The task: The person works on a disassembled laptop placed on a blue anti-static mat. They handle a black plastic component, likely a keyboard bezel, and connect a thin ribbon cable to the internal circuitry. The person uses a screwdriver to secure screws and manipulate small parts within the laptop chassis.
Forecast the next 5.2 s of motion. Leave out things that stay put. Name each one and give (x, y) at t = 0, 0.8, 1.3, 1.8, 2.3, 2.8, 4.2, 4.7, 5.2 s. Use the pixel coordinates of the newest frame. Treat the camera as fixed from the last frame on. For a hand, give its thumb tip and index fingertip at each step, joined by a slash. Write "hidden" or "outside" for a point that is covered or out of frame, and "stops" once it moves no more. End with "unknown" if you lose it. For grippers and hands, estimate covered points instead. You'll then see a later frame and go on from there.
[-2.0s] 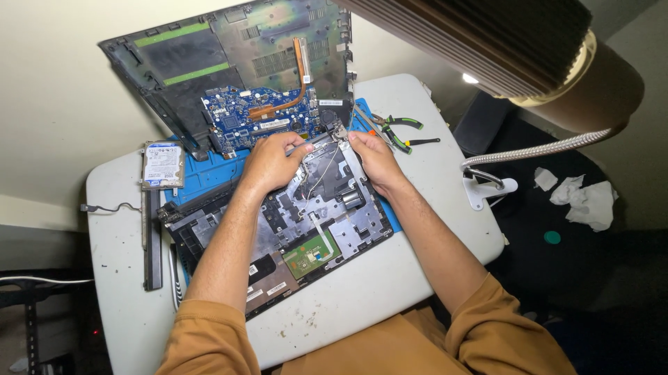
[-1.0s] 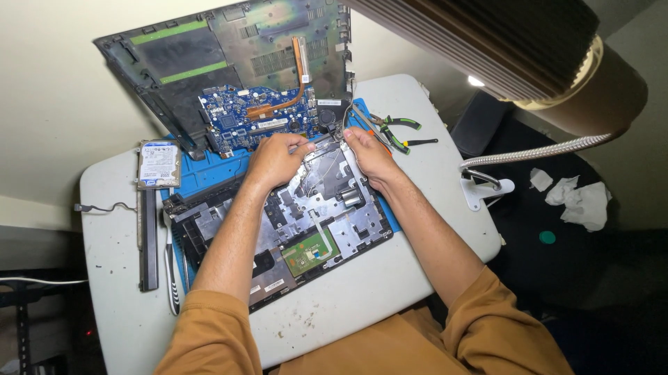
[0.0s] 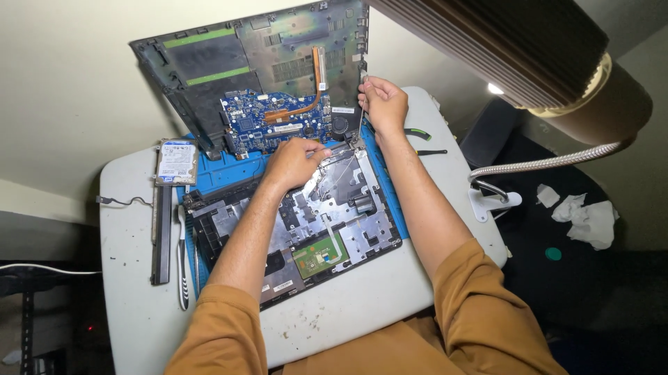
black laptop chassis with green touchpad board: (297, 228) (295, 221) (297, 219) (299, 219) (291, 216) stops
grey display cable: (362, 112) (379, 138) (387, 130) (392, 128) hidden hidden (406, 135) stops
right hand: (368, 83)/(367, 77) (371, 154)/(363, 151) (376, 146)/(366, 142) (375, 144)/(367, 146) (368, 166)/(364, 148) (389, 162)/(379, 150) (381, 195)/(384, 180) (390, 190)/(377, 177) (380, 190)/(372, 185)

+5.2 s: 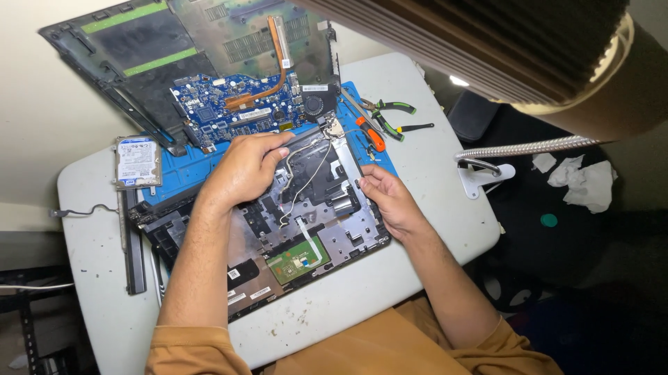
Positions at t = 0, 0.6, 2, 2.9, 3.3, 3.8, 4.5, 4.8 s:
black laptop chassis with green touchpad board: (266, 220) (267, 222) (265, 225) (267, 223) (265, 223) (265, 226) (261, 234) (260, 233)
left hand: (284, 147)/(294, 134) (291, 154)/(296, 138) (291, 158)/(298, 143) (325, 138)/(328, 123) (325, 138)/(328, 127) (330, 144)/(333, 135) (301, 153)/(306, 165) (305, 150)/(304, 168)
right hand: (359, 179)/(352, 174) (359, 186)/(360, 170) (360, 190)/(357, 172) (361, 196)/(358, 177) (362, 198)/(358, 180) (367, 204)/(355, 180) stops

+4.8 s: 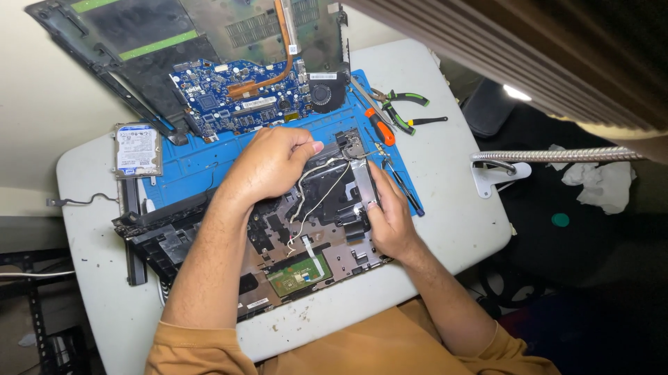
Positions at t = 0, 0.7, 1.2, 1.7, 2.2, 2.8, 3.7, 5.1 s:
black laptop chassis with green touchpad board: (263, 230) (261, 230) (263, 231) (264, 234) (265, 233) (265, 231) (266, 233) (287, 226)
grey display cable: (374, 154) (374, 154) (374, 154) (374, 154) (385, 149) (372, 141) (382, 138) hidden
left hand: (311, 144)/(310, 162) (310, 142)/(305, 163) (312, 146)/(310, 165) (315, 151)/(314, 166) (320, 161)/(319, 167) (318, 157)/(317, 161) (325, 163)/(325, 166) (245, 164)/(254, 152)
right hand: (376, 204)/(366, 161) (372, 204)/(367, 168) (374, 208)/(371, 171) (378, 210)/(375, 172) (365, 166)/(358, 138) (372, 151)/(356, 132) (362, 159)/(351, 145) (349, 147)/(351, 126)

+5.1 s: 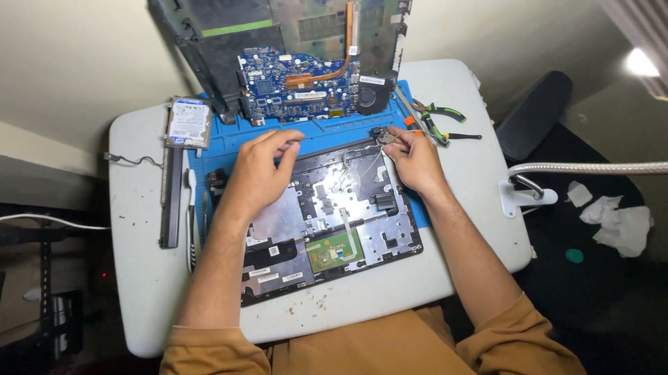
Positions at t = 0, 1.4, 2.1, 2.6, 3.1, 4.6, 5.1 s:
left hand: (296, 146)/(305, 136) (262, 178)/(269, 173) (254, 175)/(269, 175) (262, 183)/(276, 174) (259, 179)/(274, 177) (264, 181)/(281, 178) (264, 179)/(279, 176)
right hand: (386, 149)/(390, 129) (291, 171)/(273, 165) (291, 166)/(287, 172) (296, 167)/(291, 172) (300, 167)/(294, 174) (296, 159)/(292, 166) (298, 160)/(291, 167)

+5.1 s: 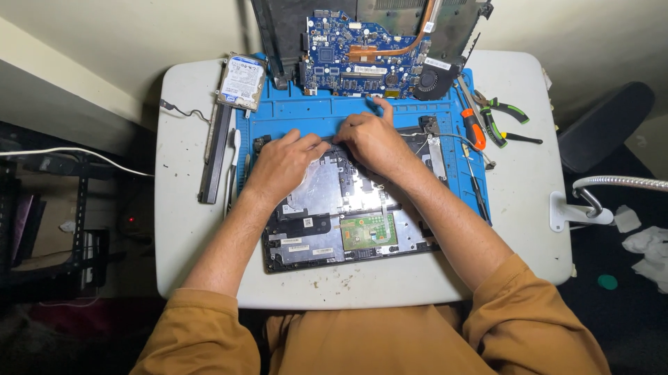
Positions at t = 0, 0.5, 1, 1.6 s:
right hand: (345, 137)/(337, 142) (348, 142)/(343, 147) (371, 133)/(366, 130) (353, 149)/(354, 144)

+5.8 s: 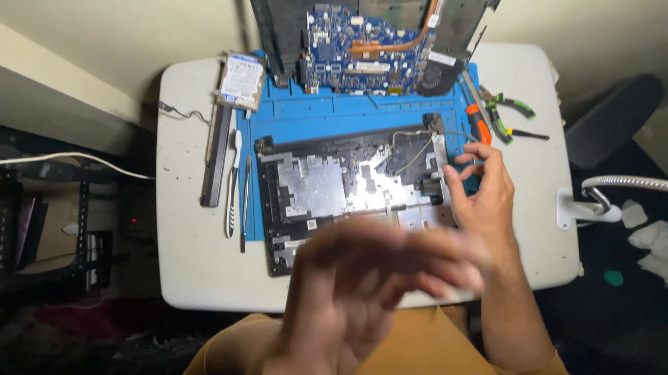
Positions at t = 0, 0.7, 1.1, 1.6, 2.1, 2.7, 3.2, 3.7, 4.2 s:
right hand: (450, 166)/(467, 146) (470, 153)/(484, 144) (461, 150)/(463, 137) (446, 151)/(432, 133) (446, 154)/(428, 136) (442, 149)/(425, 137) (441, 151)/(422, 136) (430, 150)/(417, 140) (410, 138)/(411, 138)

